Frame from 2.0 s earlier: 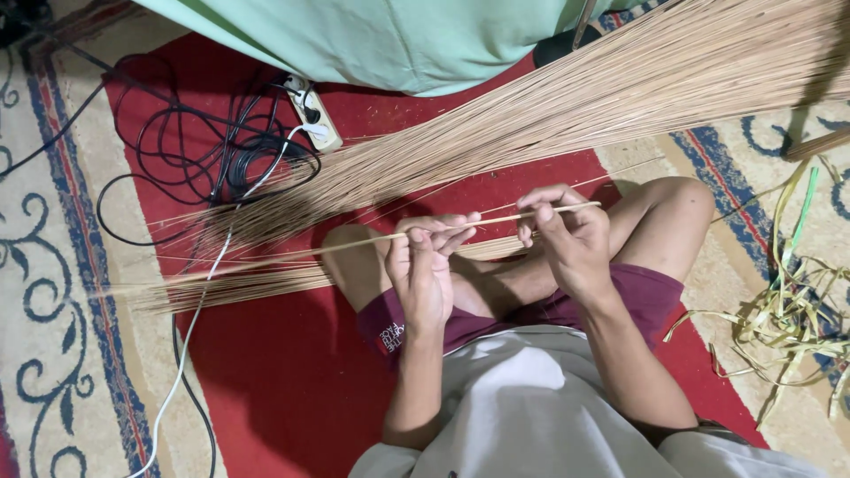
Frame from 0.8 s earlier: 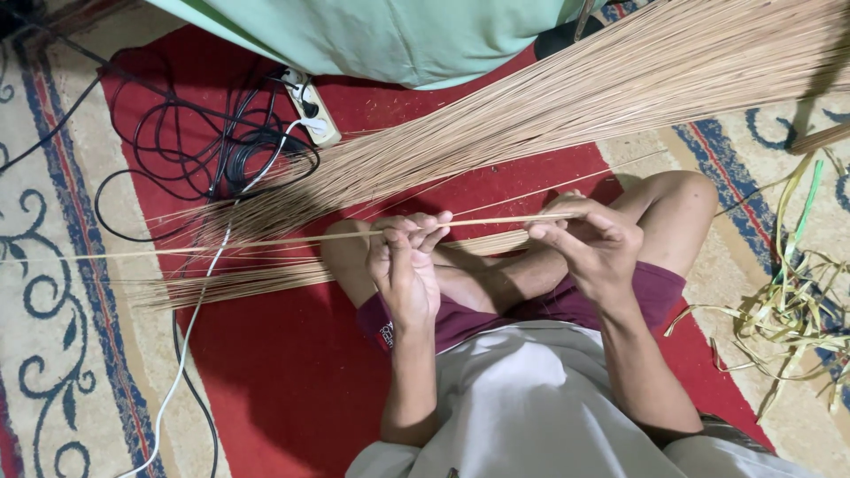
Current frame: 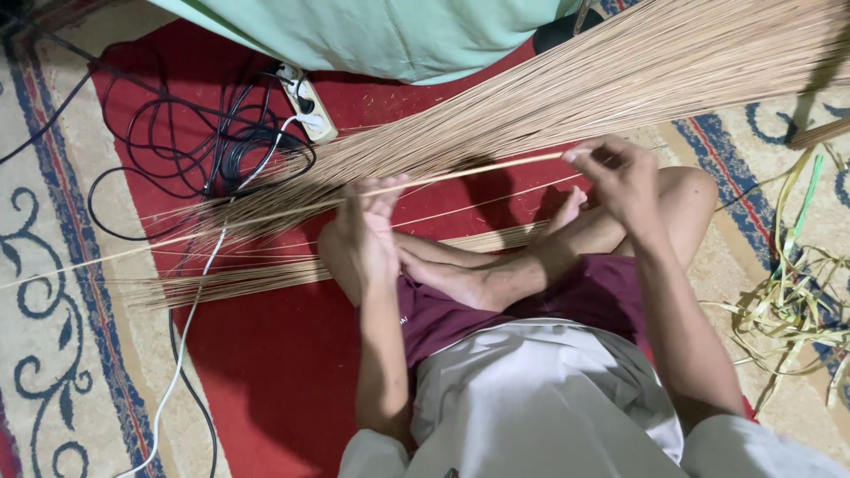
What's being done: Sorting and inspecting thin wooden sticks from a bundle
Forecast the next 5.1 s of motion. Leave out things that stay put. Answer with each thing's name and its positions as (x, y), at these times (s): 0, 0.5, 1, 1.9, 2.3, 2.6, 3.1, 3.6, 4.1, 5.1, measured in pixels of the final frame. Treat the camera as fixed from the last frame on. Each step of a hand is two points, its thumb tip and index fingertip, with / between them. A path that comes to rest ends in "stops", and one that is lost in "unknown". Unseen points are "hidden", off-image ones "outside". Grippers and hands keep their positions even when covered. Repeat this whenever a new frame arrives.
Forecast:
thin wooden stick: (325, 204) (444, 187) (455, 198) (455, 198) (455, 198) (455, 198) (455, 198) (455, 198) hidden hidden
thin wooden stick: hidden hidden hidden hidden hidden (447, 162) (428, 179) (422, 188) (408, 218) (384, 237)
left hand: (352, 187)/(380, 185) (301, 223)/(303, 227) (349, 190)/(344, 187) (455, 215)/(451, 205) (448, 195)/(440, 196) (422, 170)/(430, 181) (389, 181)/(417, 184) (384, 200)/(411, 193) (370, 235)/(402, 225) (355, 246)/(367, 248)
right hand: (564, 156)/(569, 154) (645, 145)/(674, 141) (644, 151)/(677, 142) (572, 127)/(568, 142) (516, 138)/(519, 147) (539, 122)/(539, 134) (528, 107)/(526, 120) (495, 145)/(484, 156) (452, 186)/(449, 194) (464, 194)/(458, 201)

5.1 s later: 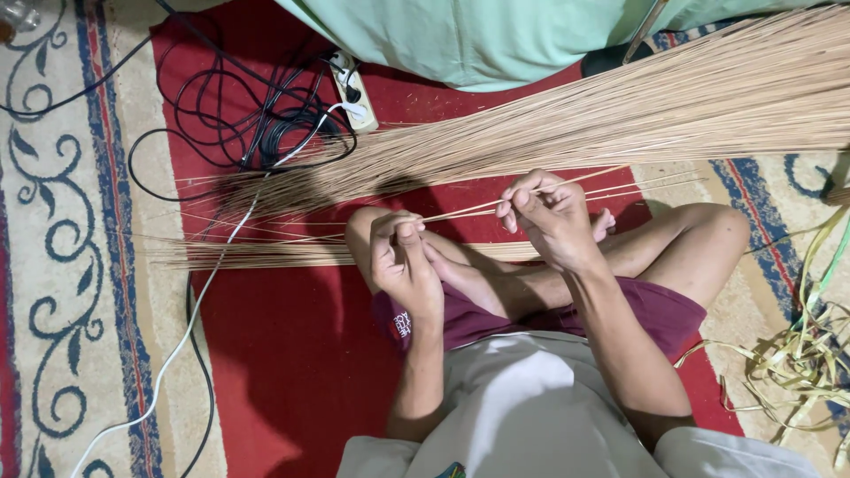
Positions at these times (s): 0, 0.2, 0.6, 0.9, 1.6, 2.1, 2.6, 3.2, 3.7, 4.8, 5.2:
thin wooden stick: (432, 219) (434, 221) (439, 218) (436, 220) (414, 228) (385, 235) (381, 227) (425, 221) (477, 215) (447, 223) (420, 225)
left hand: (406, 222)/(414, 226) (416, 229)/(424, 217) (412, 218)/(445, 212) (435, 214)/(464, 215) (434, 218)/(460, 214) (387, 225)/(418, 221) (349, 231)/(376, 231) (400, 217)/(430, 218) (368, 217)/(396, 214) (438, 221)/(464, 234) (438, 222)/(470, 229)
right hand: (514, 189)/(506, 195) (500, 193)/(492, 200) (501, 201)/(488, 182) (500, 193)/(491, 167) (495, 211)/(488, 203) (505, 222)/(492, 207) (552, 177)/(540, 177) (547, 200)/(546, 166) (622, 184)/(615, 165) (601, 215)/(606, 192) (602, 210)/(602, 184)

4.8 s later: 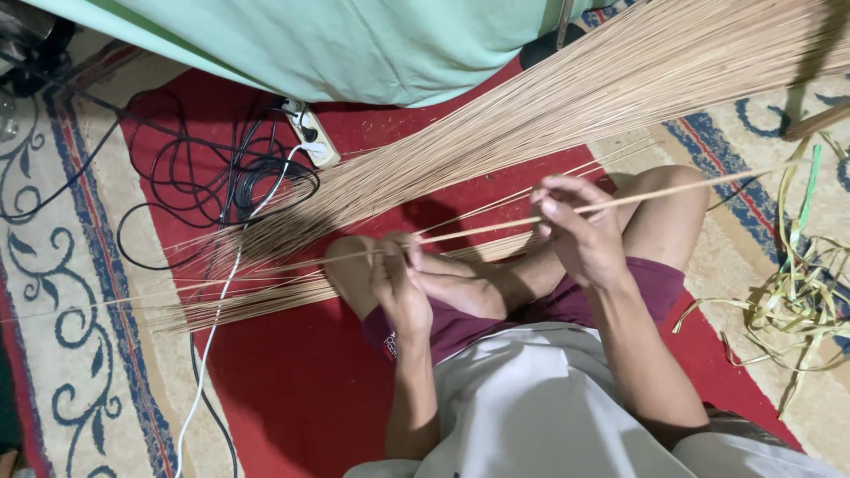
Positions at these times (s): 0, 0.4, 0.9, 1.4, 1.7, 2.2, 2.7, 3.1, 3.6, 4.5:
thin wooden stick: (398, 244) (373, 252) (350, 266) (330, 271) (316, 284) (307, 283) (309, 283) (307, 290) (313, 270) (337, 245)
left hand: (388, 245)/(418, 251) (390, 245)/(424, 245) (389, 253)/(419, 258) (422, 252)/(441, 248) (411, 259)/(438, 251) (394, 262)/(422, 257) (388, 264)/(420, 256) (392, 266)/(423, 254) (394, 255)/(421, 245) (401, 229)/(420, 218)
right hand: (544, 205)/(544, 182) (540, 201)/(536, 176) (539, 198)/(523, 195) (495, 240)/(484, 224) (519, 235)/(498, 230) (516, 235)/(506, 253) (537, 230)/(521, 242) (559, 214)/(533, 237) (546, 223)/(531, 235) (561, 195)/(567, 195)

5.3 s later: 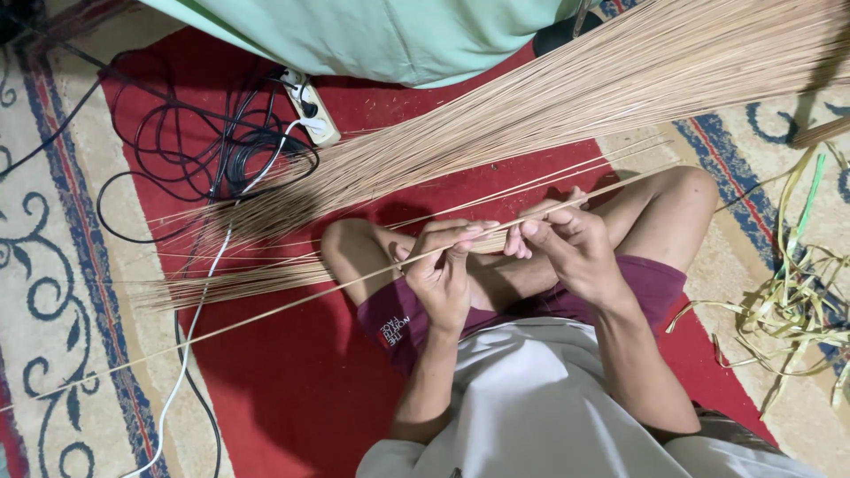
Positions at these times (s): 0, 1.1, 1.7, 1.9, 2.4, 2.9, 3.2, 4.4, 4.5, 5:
thin wooden stick: (359, 279) (377, 268) (368, 225) (409, 182) (441, 196) (453, 204) (455, 203) hidden hidden hidden
thin wooden stick: hidden hidden hidden hidden hidden hidden hidden (486, 148) (488, 147) (488, 130)
left hand: (466, 238)/(477, 237) (453, 243)/(468, 237) (417, 200)/(438, 201) (366, 179)/(392, 182) (414, 193)/(426, 213) (439, 215)/(432, 202) (431, 209)/(429, 203) (416, 185)/(404, 177) (411, 185)/(404, 176) (418, 171)/(424, 159)
right hand: (521, 223)/(511, 234) (521, 224)/(510, 223) (585, 167)/(583, 171) (618, 128)/(646, 115) (616, 141)/(663, 128) (575, 170)/(572, 154) (569, 171)/(573, 164) (630, 98)/(617, 107) (642, 86)/(631, 92) (592, 74)/(587, 85)

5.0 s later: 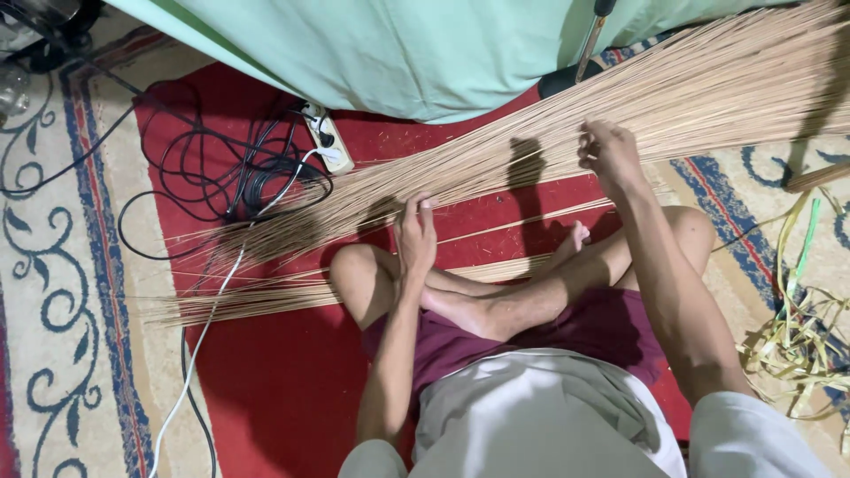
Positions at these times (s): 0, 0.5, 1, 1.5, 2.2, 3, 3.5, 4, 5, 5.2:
thin wooden stick: (491, 167) (463, 191) (443, 216) (406, 231) (409, 243) (410, 248) (419, 257) (418, 253) (415, 263) (436, 259)
left hand: (424, 203)/(430, 192) (319, 242)/(306, 256) (381, 234)/(389, 222) (344, 247)/(353, 237) (345, 261)/(366, 261) (360, 264)/(386, 257) (378, 265)/(408, 261) (373, 261)/(395, 258) (349, 282)/(385, 280) (373, 272)/(409, 271)
right hand: (588, 121)/(584, 130) (588, 139)/(579, 149) (484, 196)/(479, 202) (446, 213)/(439, 221) (426, 227)/(416, 237) (454, 220)/(434, 225) (450, 237)/(439, 251) (478, 221)/(466, 230) (467, 231)/(455, 221) (469, 236)/(456, 221)

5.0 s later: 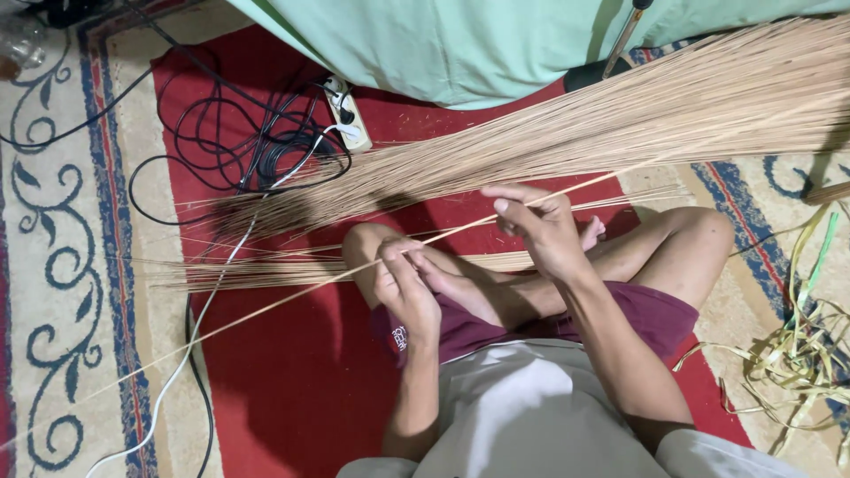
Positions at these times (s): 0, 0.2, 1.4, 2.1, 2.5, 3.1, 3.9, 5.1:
thin wooden stick: (445, 234) (467, 231) (454, 231) (407, 242) (374, 248) (361, 249) (354, 254) (353, 255)
left hand: (379, 247)/(413, 249) (403, 239)/(437, 242) (409, 231)/(438, 231) (436, 229)/(467, 233) (439, 229)/(467, 231) (415, 238)/(443, 235) (423, 236)/(441, 230) (459, 238)/(468, 229)
right hand: (500, 206)/(489, 194) (502, 210)/(491, 194) (550, 207)/(546, 181) (546, 208)/(540, 188) (546, 208)/(540, 192) (542, 234)/(531, 230) (612, 206)/(581, 227) (564, 231)/(546, 253)

